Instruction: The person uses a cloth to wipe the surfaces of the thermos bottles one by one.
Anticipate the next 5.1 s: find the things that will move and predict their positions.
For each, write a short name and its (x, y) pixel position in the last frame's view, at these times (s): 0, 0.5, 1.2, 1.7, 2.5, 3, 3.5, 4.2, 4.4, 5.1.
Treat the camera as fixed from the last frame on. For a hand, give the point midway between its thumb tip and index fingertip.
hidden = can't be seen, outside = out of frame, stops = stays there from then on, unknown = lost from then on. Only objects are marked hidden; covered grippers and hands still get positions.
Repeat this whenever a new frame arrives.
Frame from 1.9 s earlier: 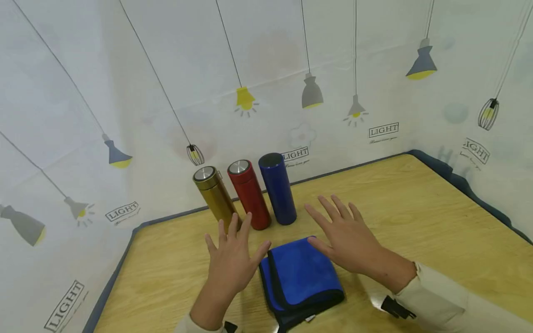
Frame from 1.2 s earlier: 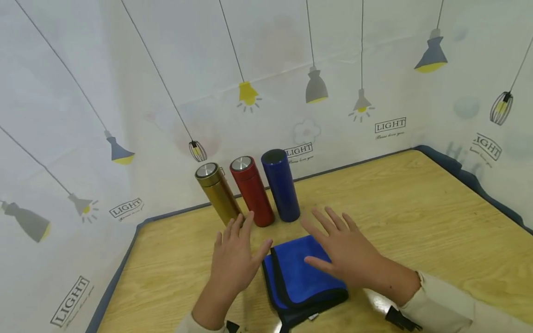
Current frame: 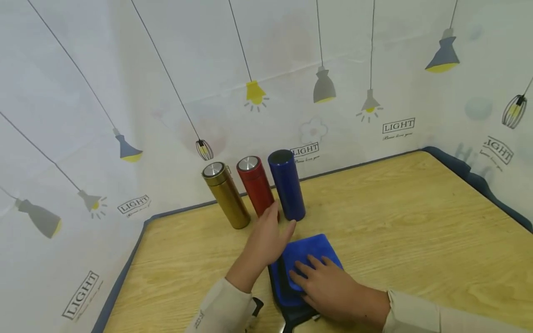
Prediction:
blue thermos bottle: (288, 186) (288, 186) (287, 184) (286, 183) (298, 185) (295, 202) (287, 224) (283, 232) (285, 232) (290, 240)
blue cloth with black trim: (305, 277) (304, 281) (304, 284) (306, 285) (305, 284) (322, 293) (360, 231) (319, 210) (314, 220) (317, 233)
left hand: (287, 207) (289, 198) (286, 191) (284, 181) (294, 178) (292, 195) (286, 216) (276, 204) (285, 204) (289, 215)
right hand: (293, 281) (292, 291) (289, 295) (293, 307) (298, 297) (331, 280) (362, 208) (322, 198) (311, 207) (304, 214)

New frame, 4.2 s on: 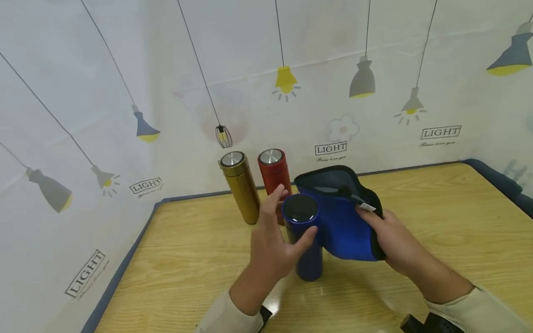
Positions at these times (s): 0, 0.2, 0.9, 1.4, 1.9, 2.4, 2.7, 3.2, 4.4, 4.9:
blue thermos bottle: (306, 239) (308, 239) (313, 249) stops
blue cloth with black trim: (343, 216) (338, 227) (342, 243) (342, 250) stops
left hand: (300, 206) (310, 207) (315, 220) (315, 222) stops
right hand: (349, 204) (337, 213) (329, 220) (325, 225) (324, 230) (327, 230) stops

